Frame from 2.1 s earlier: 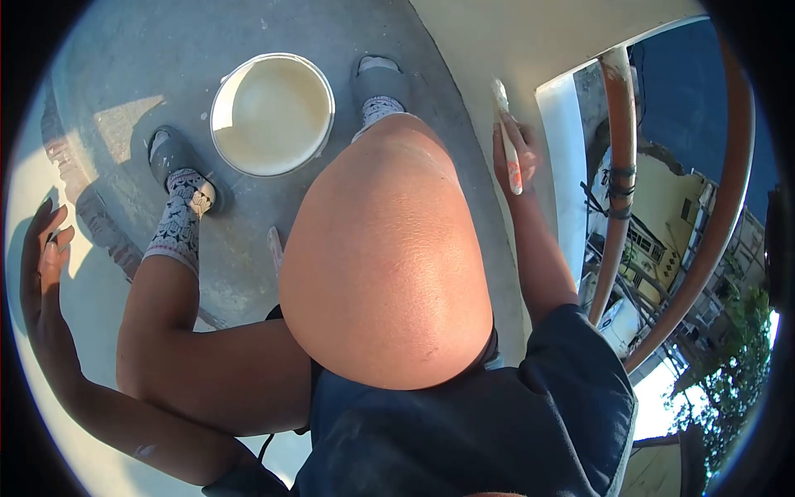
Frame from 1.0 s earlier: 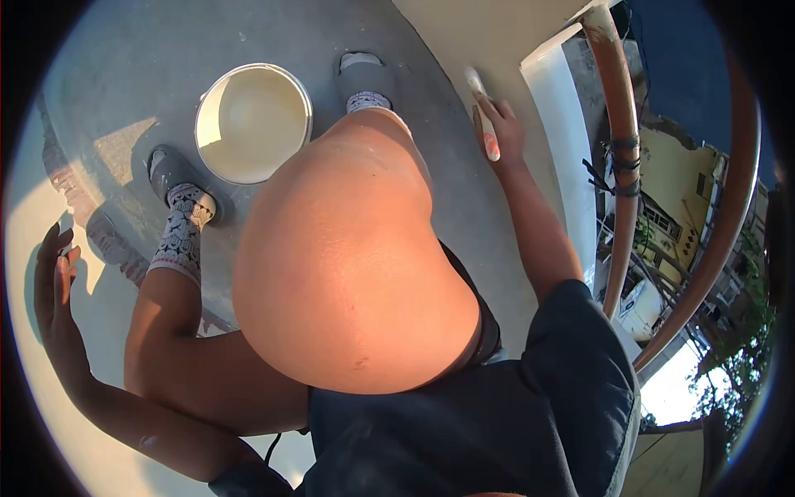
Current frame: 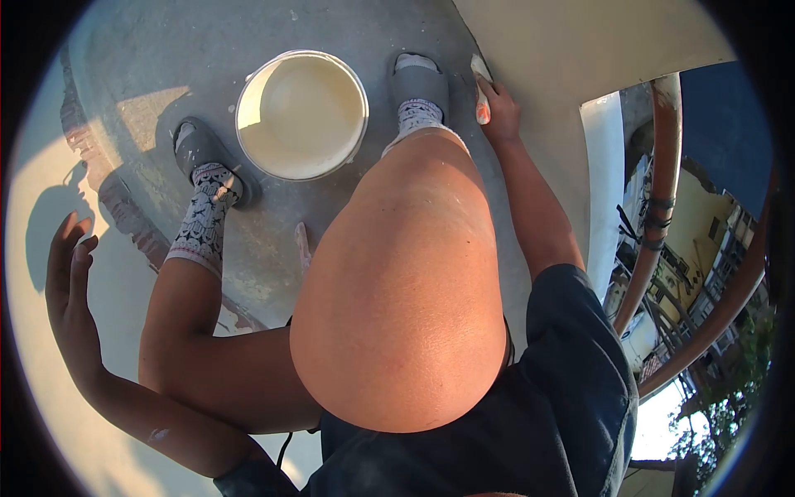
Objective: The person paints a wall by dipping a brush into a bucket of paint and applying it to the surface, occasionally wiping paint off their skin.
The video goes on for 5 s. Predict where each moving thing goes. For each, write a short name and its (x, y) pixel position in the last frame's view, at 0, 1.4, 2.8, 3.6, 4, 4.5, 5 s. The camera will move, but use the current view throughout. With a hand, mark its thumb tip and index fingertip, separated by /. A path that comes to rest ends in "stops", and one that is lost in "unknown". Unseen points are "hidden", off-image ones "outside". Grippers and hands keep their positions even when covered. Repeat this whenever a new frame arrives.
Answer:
wide paintbrush with orange-tipped wooden handle: (482, 87) outside hidden hidden (304, 115) (299, 105) (291, 104)
left hand: (74, 247)/(72, 215) (66, 252)/(59, 222) (59, 245)/(52, 188) (67, 245)/(64, 198) (52, 273)/(51, 235) (61, 310)/(70, 284) (65, 272)/(69, 248)
right hand: (482, 91)/(480, 72) outside unknown

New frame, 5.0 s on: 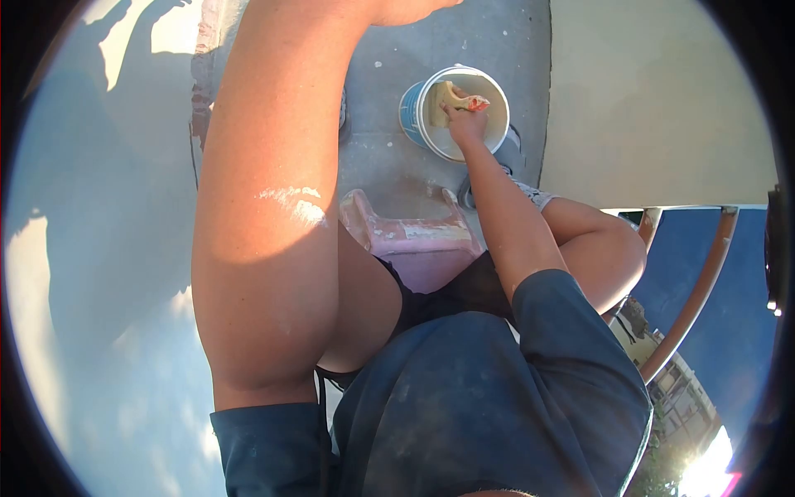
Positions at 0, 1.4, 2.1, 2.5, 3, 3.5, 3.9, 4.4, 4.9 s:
wide paintbrush with orange-tipped wooden handle: (457, 102) (514, 140) (510, 98) (516, 126) (529, 113) (553, 64) (529, 44) (570, 55) (582, 58)
white and blue paint bucket: (456, 114) (456, 114) (456, 114) (456, 114) (459, 107) (477, 60) (485, 42) stops
paint-stained pink plastic stool: (414, 241) (426, 248) (435, 216) (431, 208) stops
left hand: (437, 5)/outside (449, 208)/(411, 197) (461, 206)/(419, 194) (450, 147)/(427, 152) (435, 131)/(435, 125) (460, 78)/(461, 76) (470, 46)/(443, 52) unknown
right hand: (442, 105)/(455, 89) (512, 137)/(518, 126) (503, 101)/(506, 86) (519, 124)/(518, 113) (539, 110)/(530, 96) (555, 57)/(552, 56) (525, 39)/(532, 28) (576, 49)/(572, 44) (574, 53)/(581, 47)

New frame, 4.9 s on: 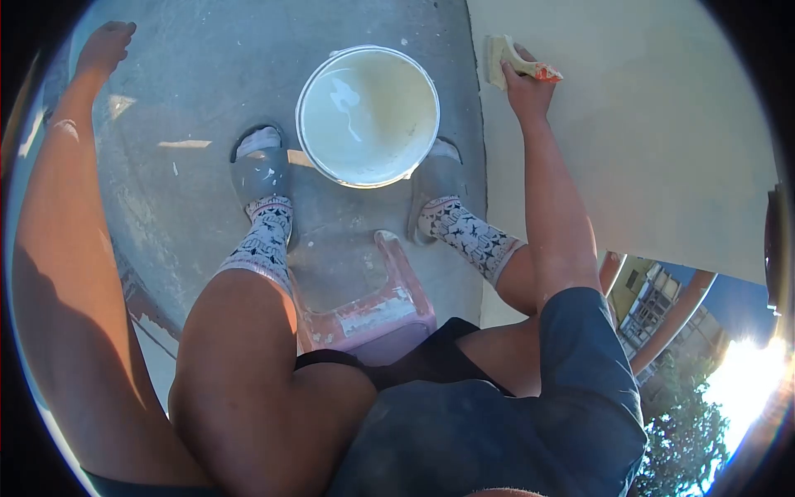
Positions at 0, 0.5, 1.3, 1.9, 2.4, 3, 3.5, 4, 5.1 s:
wide paintbrush with orange-tipped wooden handle: (519, 65) (495, 63) (500, 61) (501, 39) (511, 17) (524, 9) (524, 34) (527, 74) (599, 111)
right hand: (506, 62)/(516, 45) (490, 67)/(498, 51) (488, 62)/(496, 47) (491, 44)/(498, 29) (497, 19)/(504, 6) (510, 9)/outside (510, 35)/(518, 21) (525, 75)/(537, 59) (588, 113)/(595, 92)

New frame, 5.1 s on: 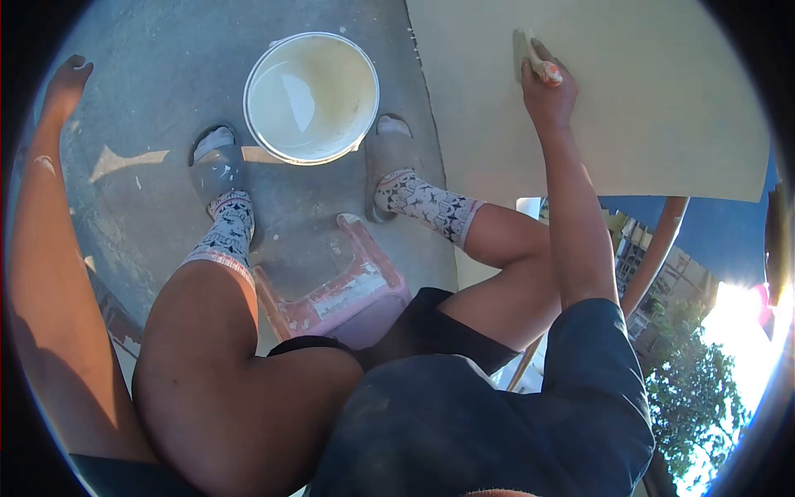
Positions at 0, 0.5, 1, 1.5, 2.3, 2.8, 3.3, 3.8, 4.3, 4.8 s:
wide paintbrush with orange-tipped wooden handle: (537, 58) (553, 86) (590, 109) (606, 139) (604, 26) hidden hidden (699, 43) (544, 55) hidden
left hand: (89, 63)/(81, 59) (73, 85)/(65, 80) unknown
right hand: (526, 62)/(529, 41) (534, 86)/(539, 66) (567, 105)/(579, 86) (590, 133)/(603, 114) (585, 28)/(587, 11) unknown

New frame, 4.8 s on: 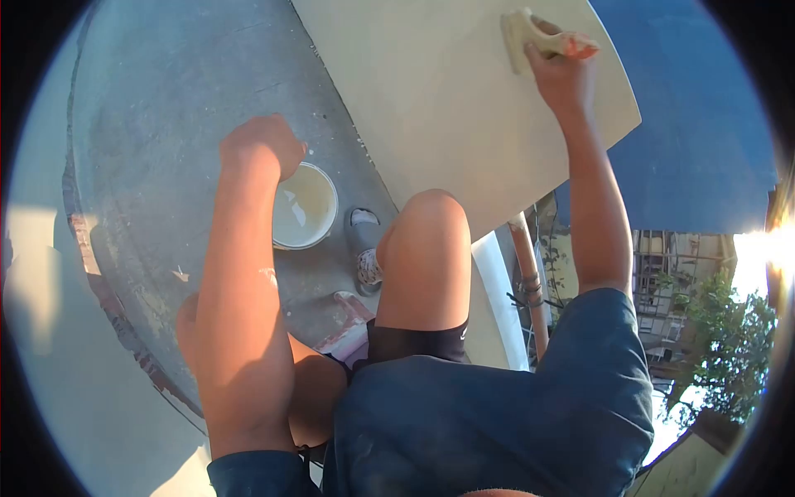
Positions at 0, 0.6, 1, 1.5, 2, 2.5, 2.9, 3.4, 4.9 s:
wide paintbrush with orange-tipped wooden handle: (544, 41) outside outside (498, 111) (449, 147) (458, 118) (452, 114) (450, 110) (316, 25)
white and blue paint bucket: (302, 206) (302, 206) (302, 206) (302, 206) (302, 206) (298, 211) (241, 159) (212, 109) (213, 114)
paint-stained pink plastic stool: (347, 335) (347, 335) (347, 335) (347, 335) (347, 335) (347, 335) (347, 335) (347, 335) (301, 264)
left hand: (298, 147)/(272, 138) (292, 156)/(266, 148) (288, 131)/(262, 122) (242, 186)/(219, 172) (361, 297)/(337, 294) (307, 241)/(283, 236) (253, 189)/(236, 185) (217, 142)/(214, 148) (298, 238)/(277, 245)
right hand: (515, 48)/(518, 38) (499, 4)/outside outside (495, 98)/(493, 74) (446, 140)/(443, 113) (450, 104)/(448, 85) (452, 99)/(452, 81) (447, 94)/(445, 76) (308, 20)/(313, 9)

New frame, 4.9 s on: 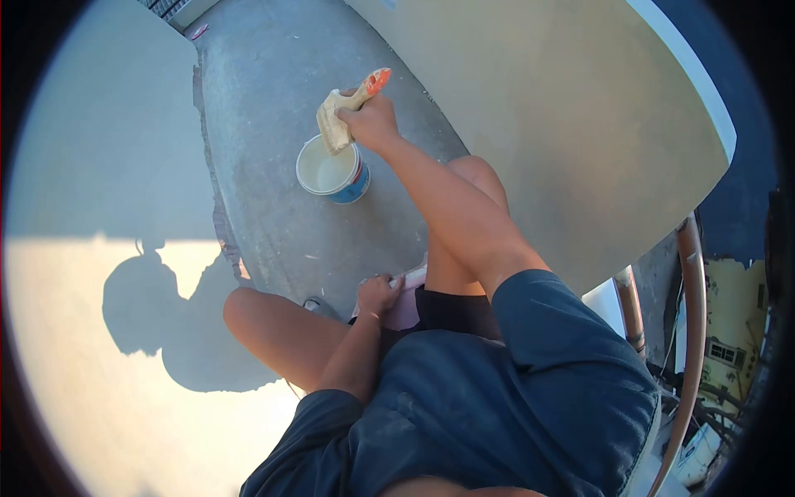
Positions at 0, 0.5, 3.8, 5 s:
wide paintbrush with orange-tipped wooden handle: (349, 109) (320, 98) hidden (311, 159)
paint-stained pink plastic stool: (404, 298) (399, 294) (379, 271) (379, 271)
right hand: (337, 111)/(343, 95) (305, 106)/(311, 91) unknown

